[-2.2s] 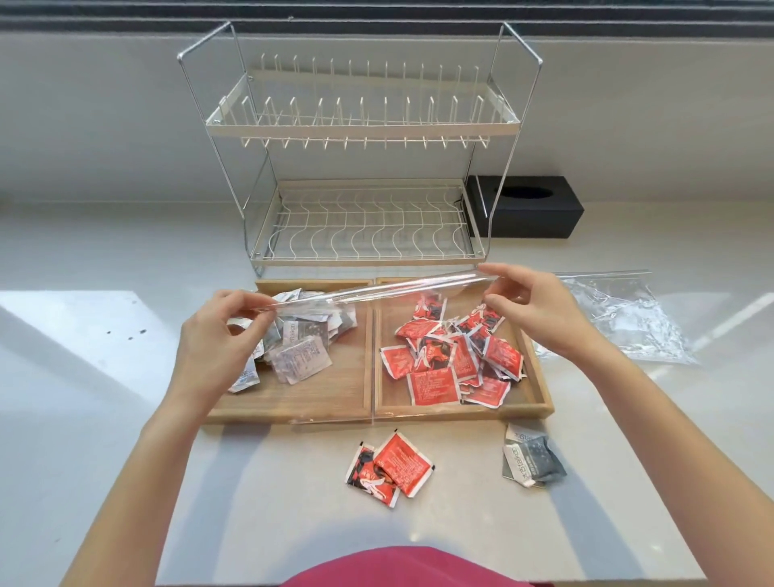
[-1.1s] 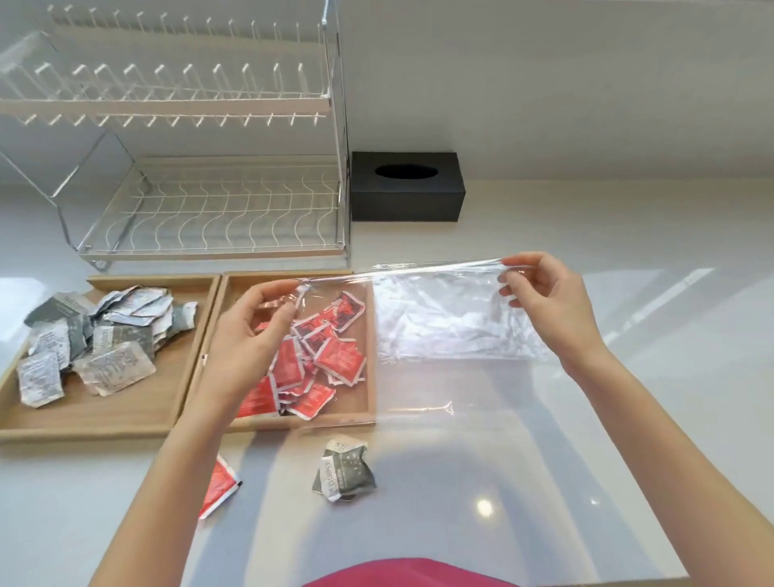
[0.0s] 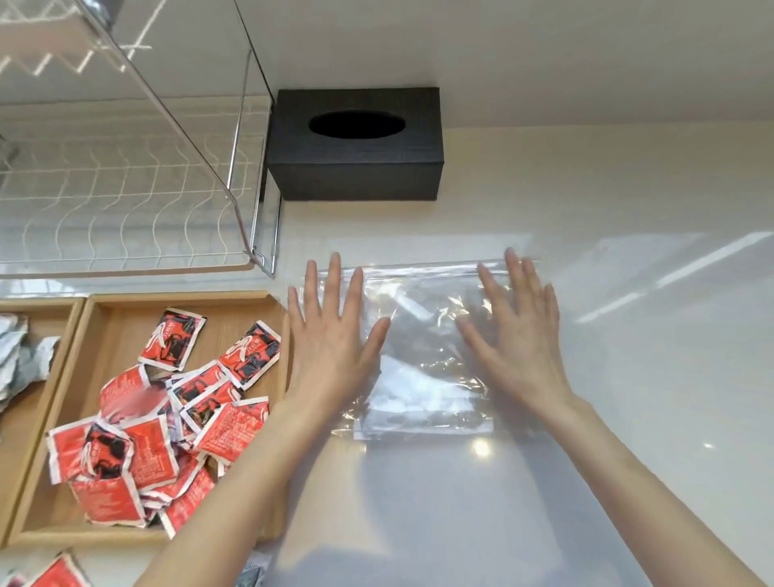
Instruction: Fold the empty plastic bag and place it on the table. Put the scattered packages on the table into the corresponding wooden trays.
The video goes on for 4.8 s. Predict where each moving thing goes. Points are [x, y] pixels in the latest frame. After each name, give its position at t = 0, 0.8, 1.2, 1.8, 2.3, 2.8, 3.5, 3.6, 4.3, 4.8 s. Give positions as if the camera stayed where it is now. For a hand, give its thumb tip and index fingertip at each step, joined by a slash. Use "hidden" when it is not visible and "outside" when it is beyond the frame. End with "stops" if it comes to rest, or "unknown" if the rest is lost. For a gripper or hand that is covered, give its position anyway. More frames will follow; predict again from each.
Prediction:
gray-green sachet: outside outside outside outside [236, 586] outside outside outside outside outside
small gray and white sachet: outside outside outside [245, 582] [253, 566] [193, 585] outside outside outside outside
red sachet: [60, 573] [60, 573] [60, 573] [60, 573] [60, 573] [60, 573] [60, 573] [60, 573] outside outside
left hand: [380, 312]/[351, 262] [317, 383]/[285, 320] [201, 569]/[182, 501] outside/[202, 561] outside/[233, 537] outside outside outside outside/[3, 576] outside/[26, 584]
right hand: [462, 315]/[481, 261] [373, 398]/[389, 319] [262, 567]/[263, 504] outside/[226, 554] outside/[242, 571] outside outside outside outside/[55, 548] outside/[58, 565]

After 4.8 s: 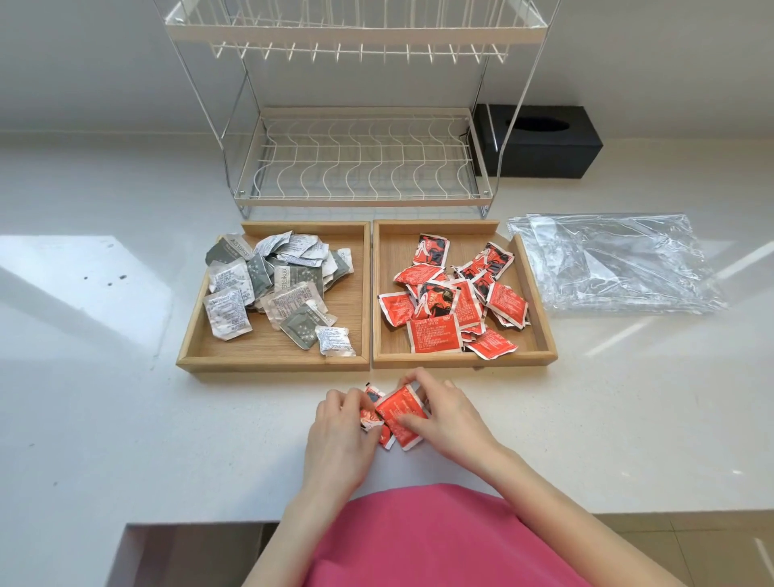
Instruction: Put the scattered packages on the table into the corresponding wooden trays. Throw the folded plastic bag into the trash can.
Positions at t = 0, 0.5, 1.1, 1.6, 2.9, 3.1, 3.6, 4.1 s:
red sachet: [403, 414] [425, 412] [489, 323] stops
red and black sachet: [375, 418] [380, 413] [422, 312] [438, 306] [408, 335] stops
left hand: [380, 419]/[372, 399] [378, 415]/[372, 396] [422, 319]/[415, 284] [443, 323]/[436, 269] [633, 319]/[633, 321] [632, 306]/[637, 311] [622, 277]/[630, 283] [608, 274]/[616, 270]
right hand: [396, 416]/[398, 383] [427, 406]/[430, 391] [497, 314]/[485, 298] [485, 323]/[491, 275] [657, 270]/[647, 232] [632, 234]/[623, 201] [591, 246]/[587, 216] [625, 254]/[623, 239]

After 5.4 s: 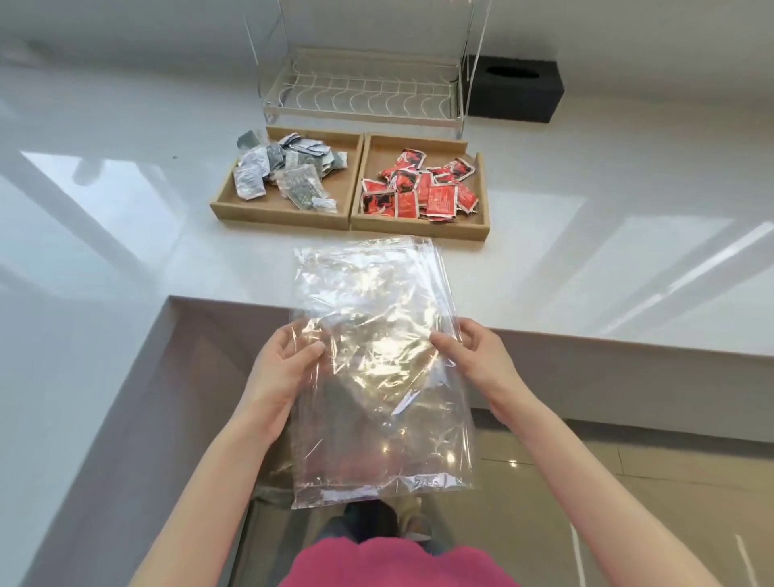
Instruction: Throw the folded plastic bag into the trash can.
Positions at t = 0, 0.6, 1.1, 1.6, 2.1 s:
clear plastic bag: [380, 369] [340, 483] [308, 481] [299, 466] [299, 461]
left hand: [323, 348]/[316, 323] [279, 476]/[259, 443] [264, 475]/[255, 458] [268, 469]/[264, 461] [274, 463]/[271, 461]
right hand: [428, 335]/[430, 323] [381, 424]/[393, 405] [347, 428]/[354, 422] [328, 430]/[331, 433] [318, 421]/[324, 434]

